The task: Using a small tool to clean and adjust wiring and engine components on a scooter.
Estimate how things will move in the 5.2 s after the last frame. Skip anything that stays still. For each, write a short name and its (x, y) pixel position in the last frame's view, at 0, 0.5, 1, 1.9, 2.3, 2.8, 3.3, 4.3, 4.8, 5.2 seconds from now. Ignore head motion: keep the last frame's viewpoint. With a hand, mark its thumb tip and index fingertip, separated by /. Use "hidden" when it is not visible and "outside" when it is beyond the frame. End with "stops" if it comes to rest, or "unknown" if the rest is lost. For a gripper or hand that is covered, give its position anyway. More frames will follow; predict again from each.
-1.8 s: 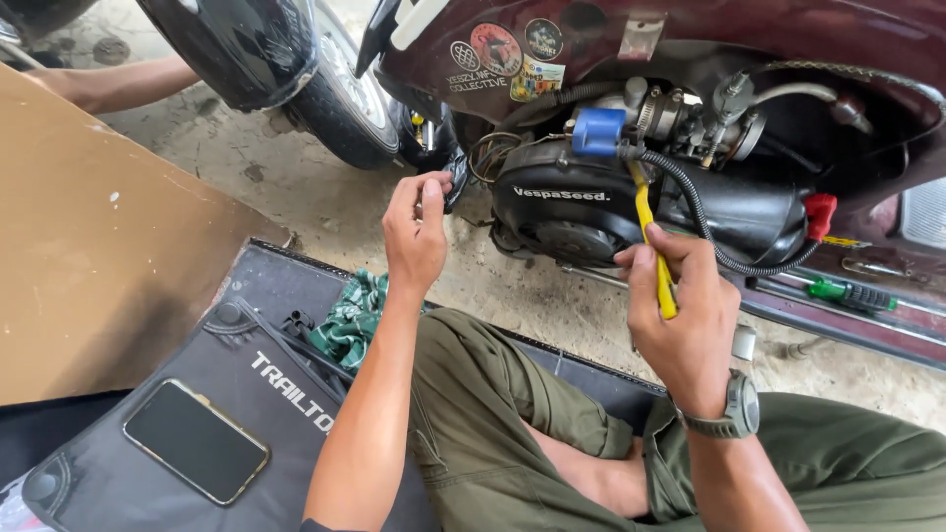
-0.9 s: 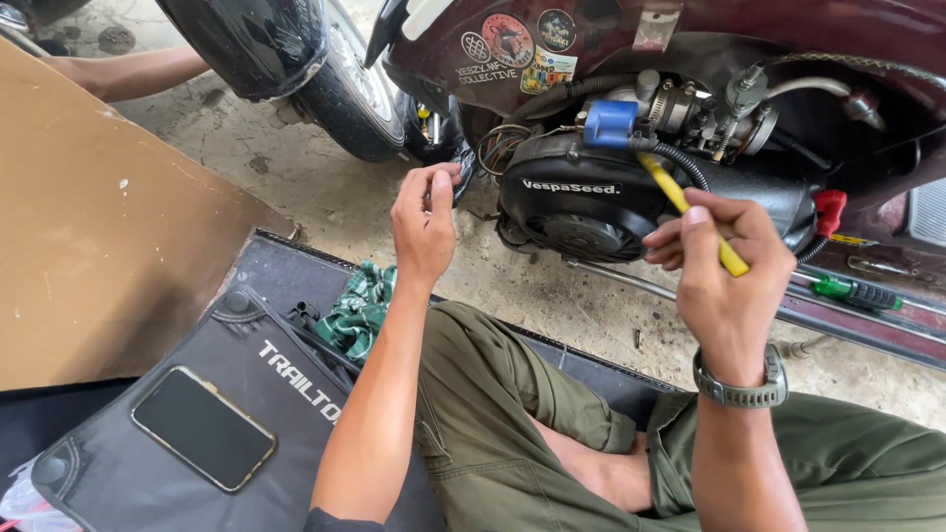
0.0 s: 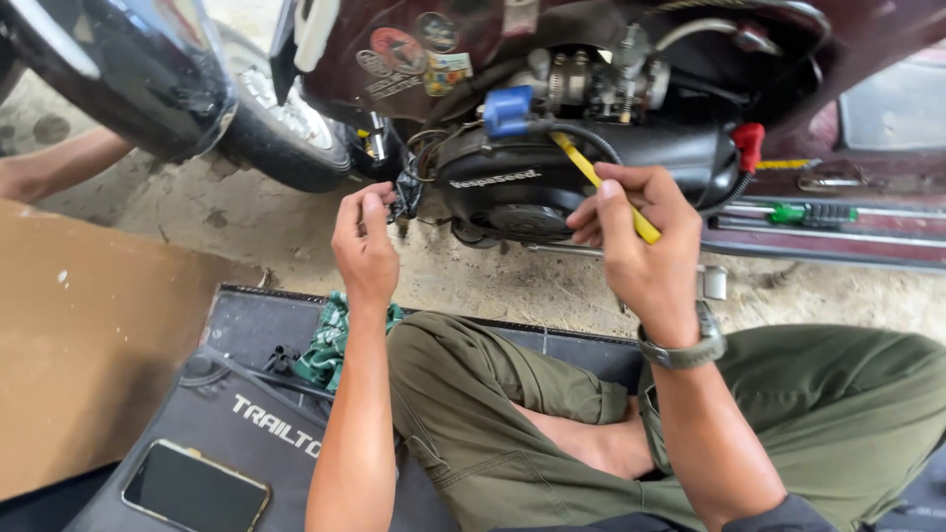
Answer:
yellow-handled wire brush: (603, 185) (598, 187) (605, 181) (586, 194) (580, 277) (607, 289) (613, 289) (613, 247) (611, 242) (606, 243)
right hand: (615, 183)/(601, 171) (604, 189)/(591, 173) (605, 191)/(591, 175) (603, 201)/(589, 183) (588, 292)/(580, 270) (613, 301)/(608, 291) (620, 294)/(610, 288) (626, 256)/(632, 247) (626, 249)/(626, 240) (621, 249)/(621, 243)

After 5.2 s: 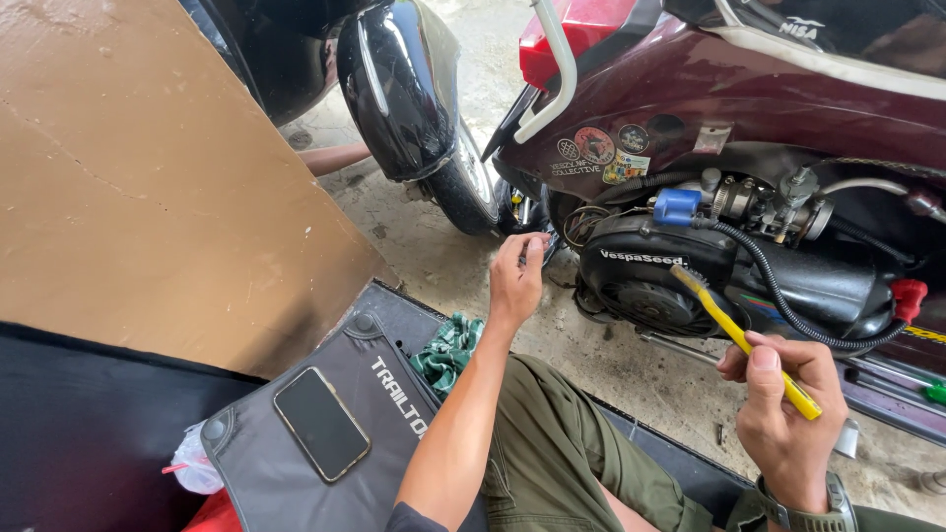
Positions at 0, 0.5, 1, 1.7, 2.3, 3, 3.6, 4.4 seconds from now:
yellow-handled wire brush: (743, 341) (751, 337) (745, 295) (752, 290) (765, 290) (753, 291) (750, 295) (722, 300)
right hand: (758, 351)/(759, 346) (761, 357)/(764, 345) (753, 294)/(745, 291) (786, 288)/(759, 285) (787, 292)/(763, 278) (751, 303)/(748, 286) (752, 302)/(746, 286) (717, 314)/(718, 298)

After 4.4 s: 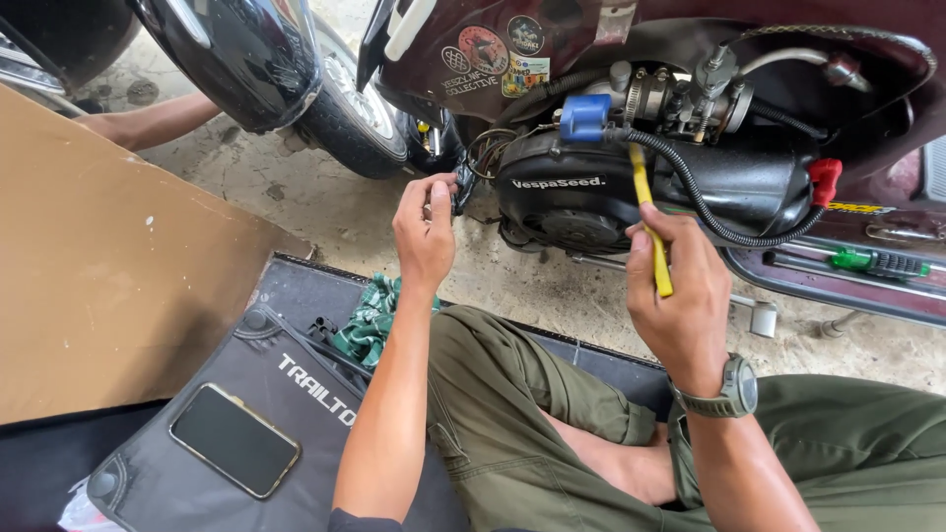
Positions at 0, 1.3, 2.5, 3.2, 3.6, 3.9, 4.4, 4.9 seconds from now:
yellow-handled wire brush: (647, 214) (728, 337) (713, 336) (762, 340) (822, 263) (823, 241) (817, 249) (815, 249)
left hand: (440, 184)/(457, 180) (635, 159)/(543, 94) (632, 161)/(564, 106) (623, 154)/(545, 95) (625, 156)/(579, 97) (623, 155)/(586, 101) stops
right hand: (644, 231)/(643, 212) (727, 364)/(730, 339) (719, 350)/(724, 335) (778, 352)/(787, 342) (848, 282)/(862, 276) (844, 260)/(859, 256) (841, 267)/(855, 263) (839, 268)/(854, 264)

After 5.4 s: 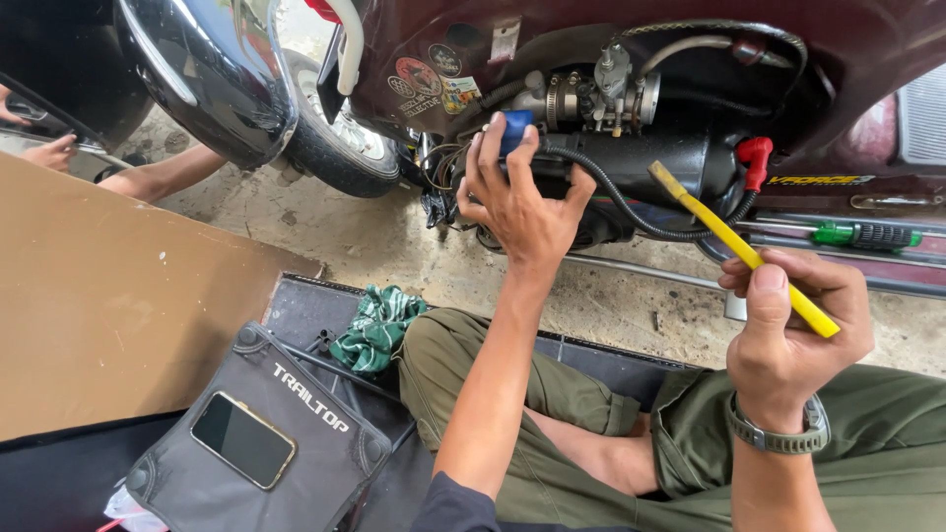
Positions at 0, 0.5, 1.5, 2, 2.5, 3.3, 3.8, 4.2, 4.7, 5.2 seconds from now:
yellow-handled wire brush: (743, 248) (753, 255) (575, 198) (564, 194) (577, 180) (572, 187) (578, 178) (587, 183) (573, 195) (575, 195)
left hand: (583, 160)/(535, 128) (581, 161)/(542, 132) (386, 199)/(382, 183) (383, 202)/(389, 190) (382, 201)/(390, 190) (384, 203)/(391, 193) stops
right hand: (769, 267)/(783, 258) (778, 279)/(794, 270) (578, 208)/(574, 191) (577, 202)/(570, 187) (576, 192)/(571, 179) (583, 181)/(580, 170) (583, 182)/(583, 168) (587, 184)/(586, 171) (576, 193)/(579, 181) (579, 202)/(578, 189)

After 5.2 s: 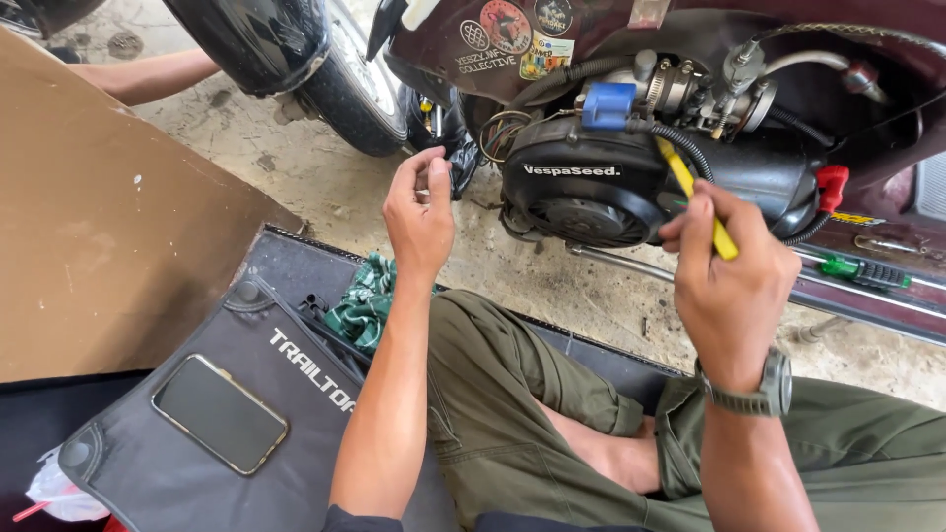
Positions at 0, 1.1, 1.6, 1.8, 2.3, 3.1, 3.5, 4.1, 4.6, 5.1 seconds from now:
yellow-handled wire brush: (692, 192) (692, 182) (694, 173) (691, 196) (683, 189) (681, 178) (679, 199) (690, 196) (685, 185) (683, 186)
left hand: (440, 168)/(443, 157) (445, 171)/(447, 160) (451, 173)/(453, 163) (450, 173)/(453, 163) (452, 174)/(455, 165) (453, 179)/(457, 170) stops

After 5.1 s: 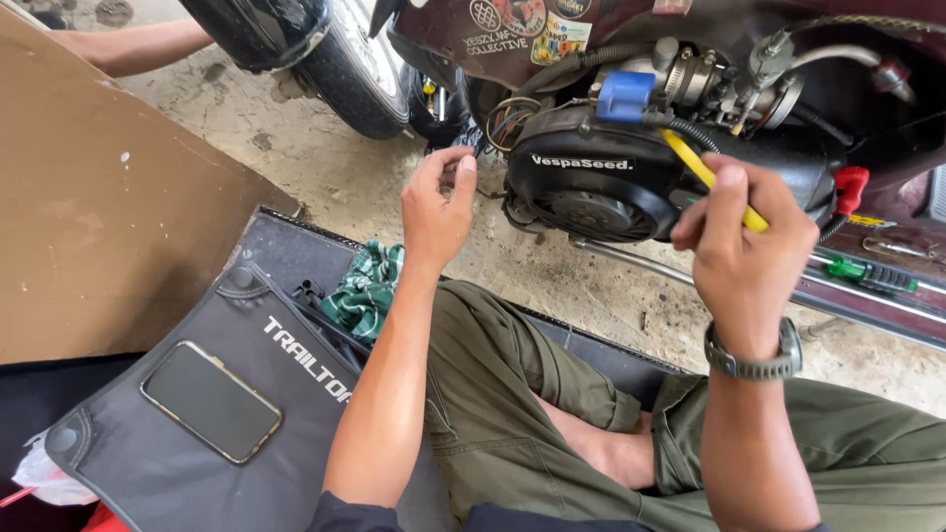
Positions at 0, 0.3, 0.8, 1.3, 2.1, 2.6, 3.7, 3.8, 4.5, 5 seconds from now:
yellow-handled wire brush: (709, 177) (715, 174) (724, 184) (677, 165) (697, 187) (676, 178) (640, 187) (649, 184) (719, 211) (716, 187)
right hand: (733, 175)/(708, 171) (745, 171)/(714, 165) (748, 177)/(720, 170) (669, 192)/(670, 182) (683, 182)/(698, 188) (663, 162)/(673, 186) (647, 179)/(637, 201) (657, 172)/(642, 194) (729, 200)/(720, 195) (713, 183)/(704, 158)

